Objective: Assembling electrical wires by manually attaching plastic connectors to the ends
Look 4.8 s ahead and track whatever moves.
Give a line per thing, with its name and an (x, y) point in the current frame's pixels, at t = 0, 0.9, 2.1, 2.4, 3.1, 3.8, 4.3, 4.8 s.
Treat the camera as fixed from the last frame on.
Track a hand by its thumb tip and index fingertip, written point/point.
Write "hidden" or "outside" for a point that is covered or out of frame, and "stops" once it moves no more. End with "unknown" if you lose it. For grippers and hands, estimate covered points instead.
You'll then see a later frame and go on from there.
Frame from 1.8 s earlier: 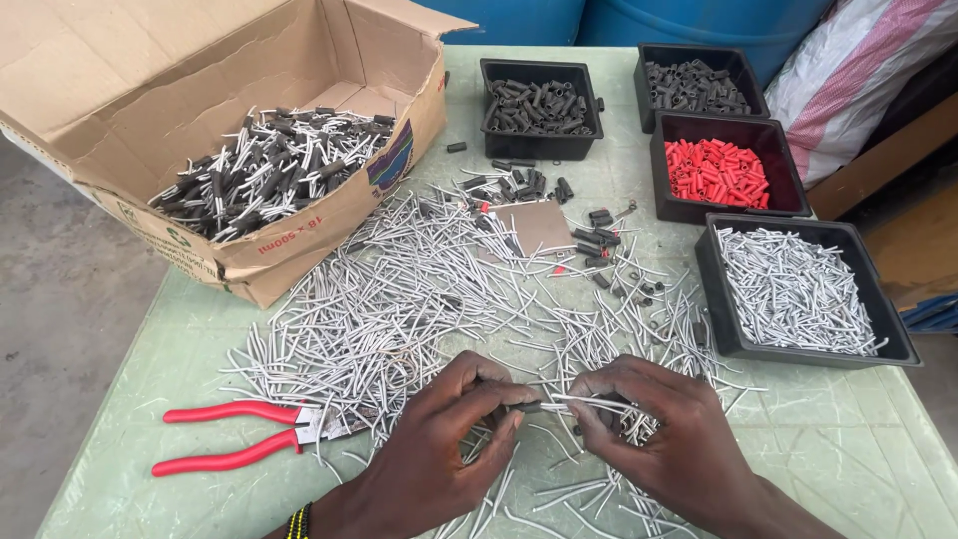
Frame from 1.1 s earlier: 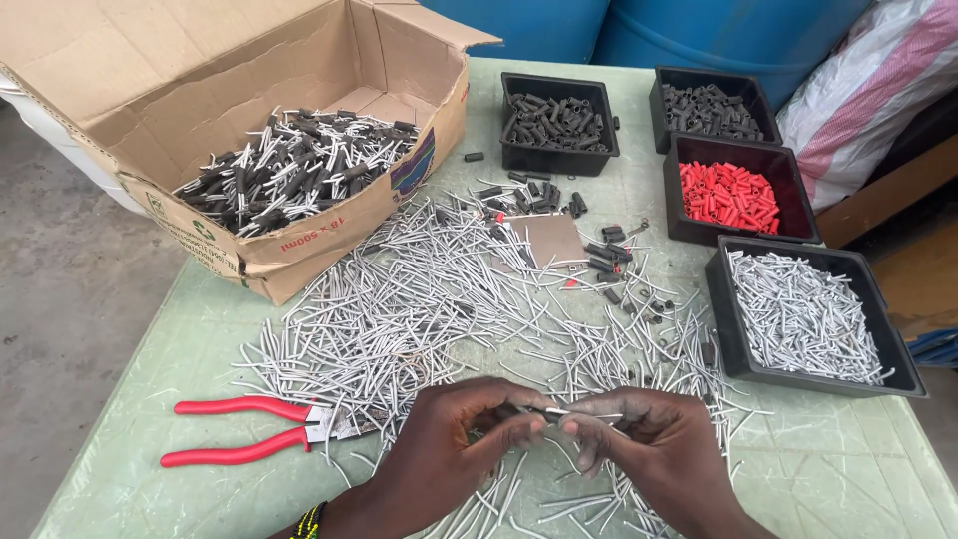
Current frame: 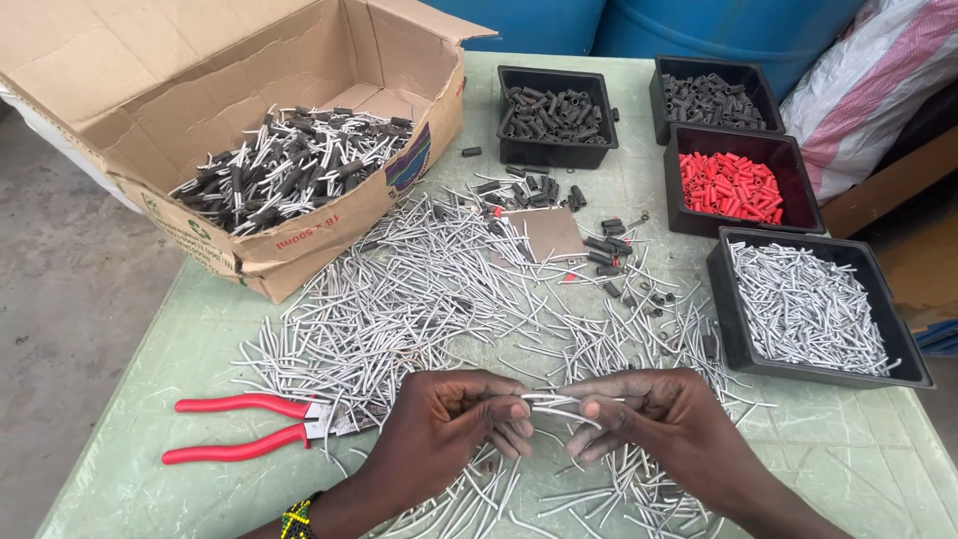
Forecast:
bunch of short white wires: (555, 404) (550, 388) (548, 409) (550, 395) (532, 411) (530, 396) (545, 409) (539, 399)
left hand: (524, 403)/(535, 404) (514, 392)/(531, 381) (524, 404)/(538, 417) (511, 386)/(533, 395) (534, 428)/(536, 404) (520, 408)/(525, 394) (527, 420)/(536, 408) (524, 408)/(533, 394)
right hand: (585, 411)/(560, 400) (585, 405)/(574, 382) (575, 413)/(558, 396) (590, 412)/(559, 374) (575, 413)/(545, 362) (600, 397)/(586, 384) (579, 412)/(563, 392) (578, 401)/(580, 385)

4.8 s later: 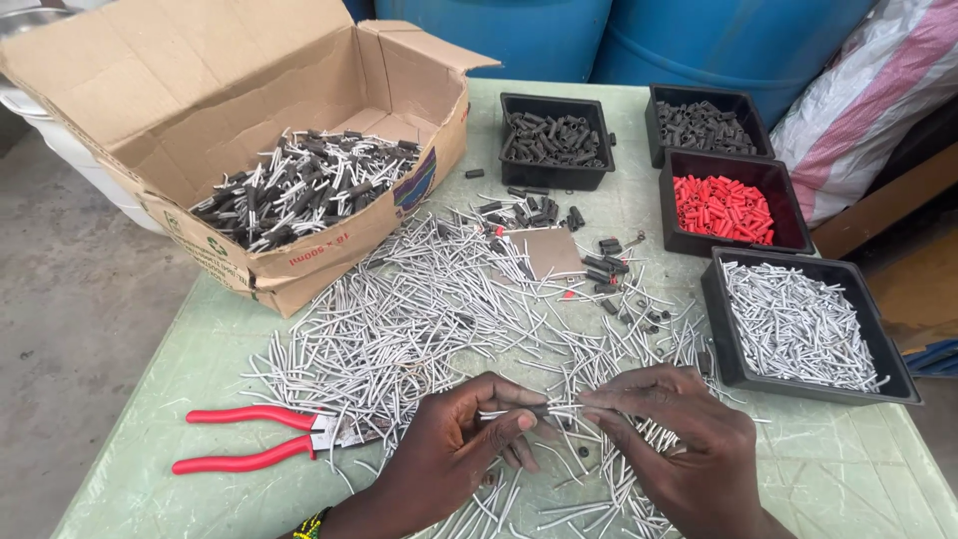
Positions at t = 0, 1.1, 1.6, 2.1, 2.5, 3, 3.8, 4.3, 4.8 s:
black plastic connector sleeve: (533, 412) (526, 386) hidden hidden hidden hidden hidden hidden hidden
black plastic connector sleeve: (597, 264) (597, 264) (597, 264) (572, 287) (549, 308) (519, 337) (520, 365) (535, 372) (548, 380)
bunch of short white wires: (548, 412) (546, 384) hidden hidden hidden hidden hidden hidden hidden
bunch of short white wires: hidden hidden hidden hidden hidden hidden (579, 351) (561, 373) (564, 376)
left hand: (533, 420)/(541, 407) (508, 394)/(542, 371) (303, 180)/(311, 150) (571, 249)/(590, 249) (573, 230)/(600, 228) (503, 339)/(517, 329) (477, 374)/(519, 351) (511, 384)/(540, 356) (534, 391)/(556, 358)
right hand: (586, 413)/(588, 398) (575, 443)/(575, 368) (615, 466)/(578, 441) (582, 455)/(575, 402) (594, 439)/(577, 392) (610, 387)/(607, 374) (592, 359)/(585, 349) (576, 388)/(567, 362) (577, 389)/(567, 364)

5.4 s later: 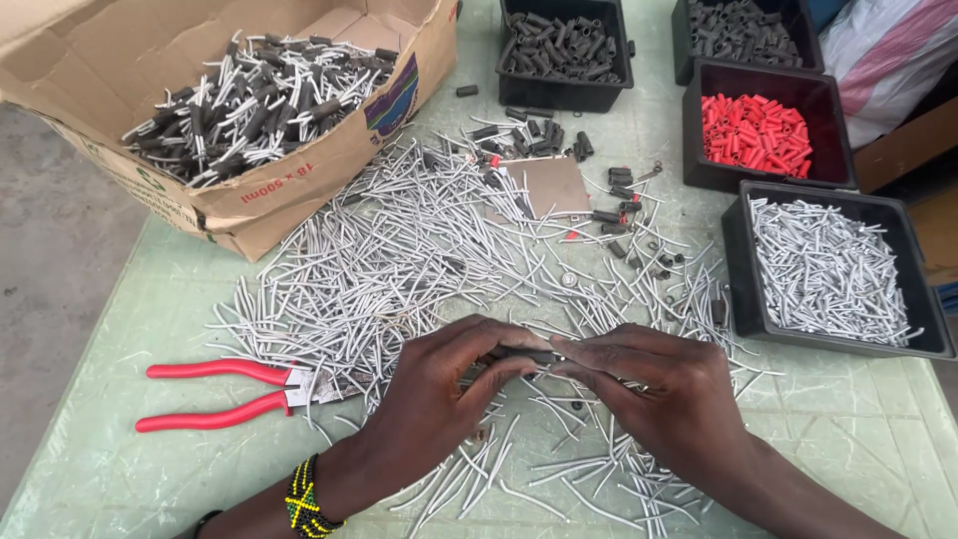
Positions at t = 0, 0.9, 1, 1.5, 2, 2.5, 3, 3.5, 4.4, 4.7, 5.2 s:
black plastic connector sleeve: (530, 356) (529, 364) (522, 363) (519, 349) (525, 354) (527, 357) (516, 341) (520, 345) (519, 347) (523, 352) (496, 323)
bunch of short white wires: (555, 356) (559, 364) (555, 367) (556, 344) (560, 345) (545, 354) (541, 339) (546, 338) (541, 350) (548, 352) (512, 321)
left hand: (529, 366)/(540, 344) (532, 372)/(545, 359) (529, 367)/(546, 364) (524, 352)/(539, 339) (529, 359)/(544, 343) (530, 367)/(540, 359) (517, 348)/(528, 331) (516, 349)/(530, 337) (518, 356)/(526, 340) (521, 360)/(532, 346) (501, 333)/(507, 314)
right hand: (565, 375)/(560, 357) (551, 388)/(556, 320) (550, 397)/(547, 319) (597, 331)/(598, 326) (586, 345)/(592, 335) (558, 369)/(550, 361) (602, 328)/(555, 290) (609, 344)/(558, 332) (568, 383)/(555, 311) (579, 357)/(564, 353) (547, 390)/(548, 357)

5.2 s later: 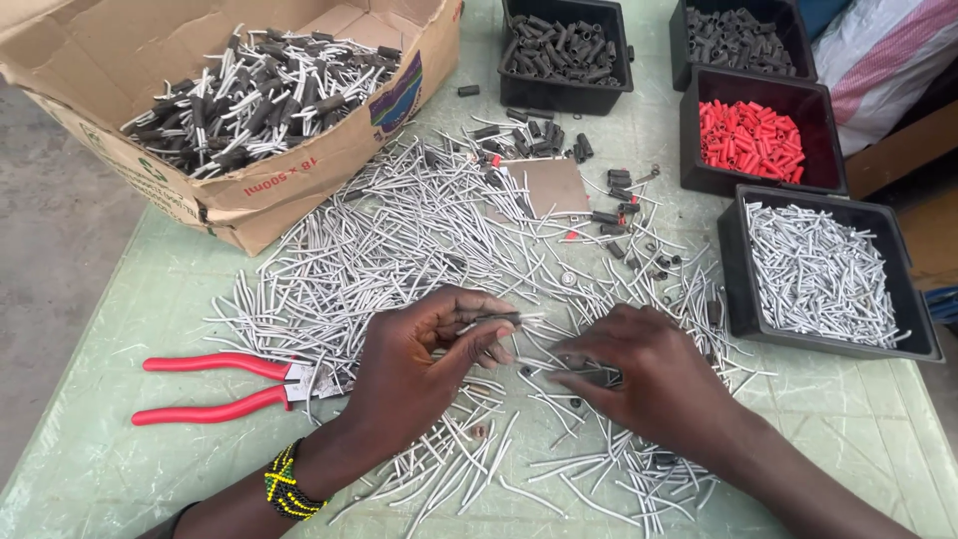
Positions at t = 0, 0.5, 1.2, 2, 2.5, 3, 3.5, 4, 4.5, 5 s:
black plastic connector sleeve: (501, 319) (505, 321) (511, 331) (512, 344) (511, 341) (522, 353) (401, 246) hidden hidden hidden
black plastic connector sleeve: (605, 219) (605, 219) (605, 219) (605, 219) (605, 219) (605, 219) (605, 219) (605, 219) (605, 219) (578, 242)
bunch of short white wires: (516, 317) (525, 320) (535, 329) (550, 348) (549, 344) (550, 357) (428, 245) hidden hidden hidden
left hand: (505, 329)/(511, 310) (505, 332)/(507, 317) (507, 337)/(518, 327) (513, 347)/(524, 338) (514, 346)/(524, 334) (532, 362)/(537, 346) (429, 270)/(434, 224) (287, 58)/outside (494, 211)/(520, 217) (570, 201)/(618, 199)
right hand: (548, 387)/(549, 355) (601, 320)/(601, 301) (640, 317)/(598, 322) (589, 365)/(588, 349) (587, 364)/(587, 346) (570, 365)/(567, 356) (617, 406)/(602, 390) (603, 429)/(587, 407) (578, 429)/(563, 413) (612, 374)/(615, 314)

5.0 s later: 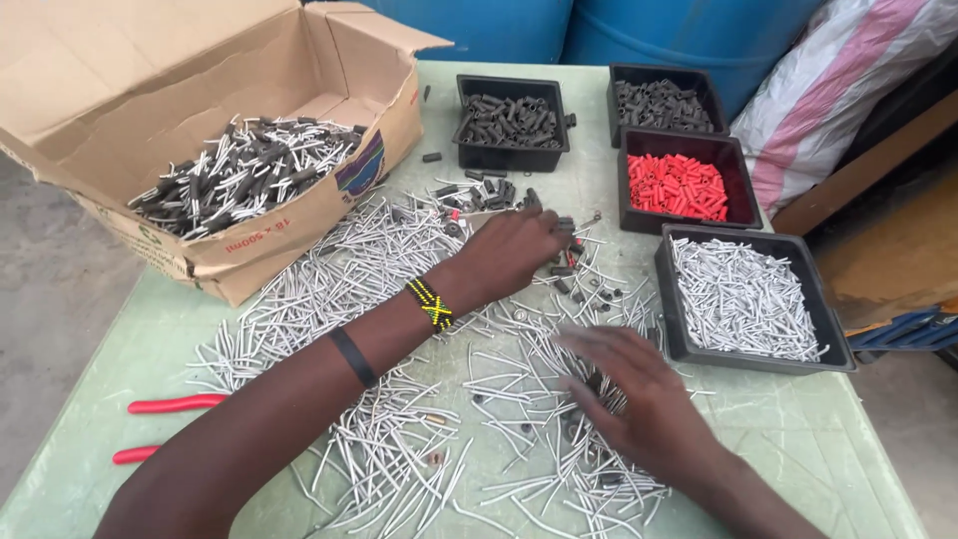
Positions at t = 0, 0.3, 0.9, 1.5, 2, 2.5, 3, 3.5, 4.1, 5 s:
black plastic connector sleeve: (523, 278) (502, 293) (473, 365) (476, 362) (484, 359) (477, 361) (480, 407) (450, 349) (483, 374) (491, 379)
bunch of short white wires: hidden hidden (550, 344) (567, 314) (524, 352) (515, 376) (529, 400) (524, 351) (527, 364) (532, 377)
left hand: (524, 244)/(565, 241) (478, 297)/(502, 289) (455, 369)/(477, 356) (478, 372)/(490, 346) (474, 371)/(495, 340) (472, 376)/(501, 349) (497, 417)/(499, 394) (467, 359)/(467, 350) (482, 374)/(499, 364) (486, 380)/(505, 376)
right hand: (559, 394)/(556, 338) (546, 375)/(552, 316) (557, 350)/(565, 333) (552, 340)/(553, 359) (518, 378)/(516, 382) (522, 393)/(520, 399) (507, 417)/(498, 404) (545, 367)/(533, 352) (523, 373)/(523, 361) (512, 386)/(514, 368)

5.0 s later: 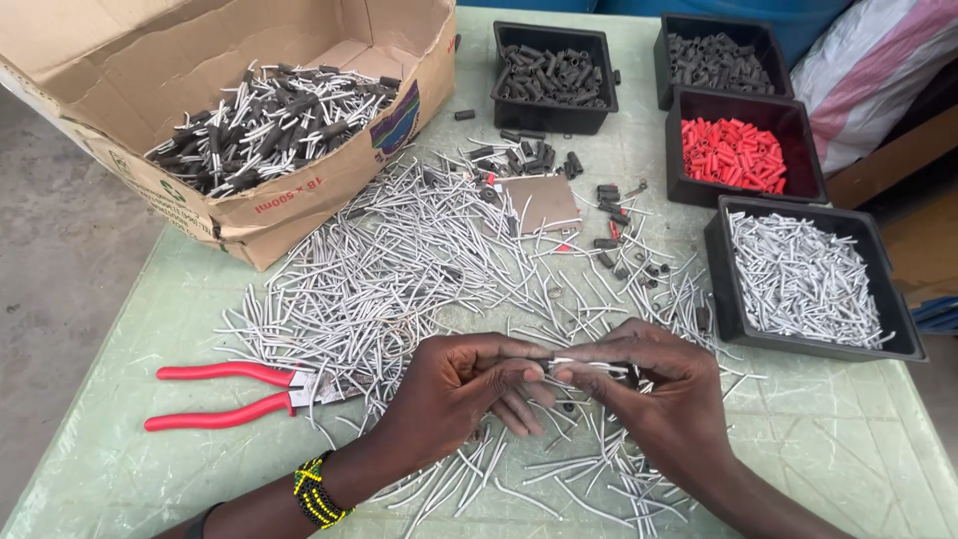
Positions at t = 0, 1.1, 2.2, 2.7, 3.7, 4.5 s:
black plastic connector sleeve: (539, 365) (510, 345) (524, 357) (517, 348) (523, 363) (513, 378)
bunch of short white wires: (584, 365) (557, 349) (558, 356) (552, 348) (562, 366) (553, 381)
left hand: (534, 367)/(552, 362) (521, 350)/(533, 337) (535, 366)/(541, 351) (526, 354)/(536, 341) (535, 372)/(547, 356) (546, 387)/(557, 378)
right hand: (563, 375)/(566, 356) (597, 358)/(593, 345) (587, 369)/(580, 361) (576, 371)/(576, 352) (599, 369)/(592, 348) (579, 387)/(555, 396)

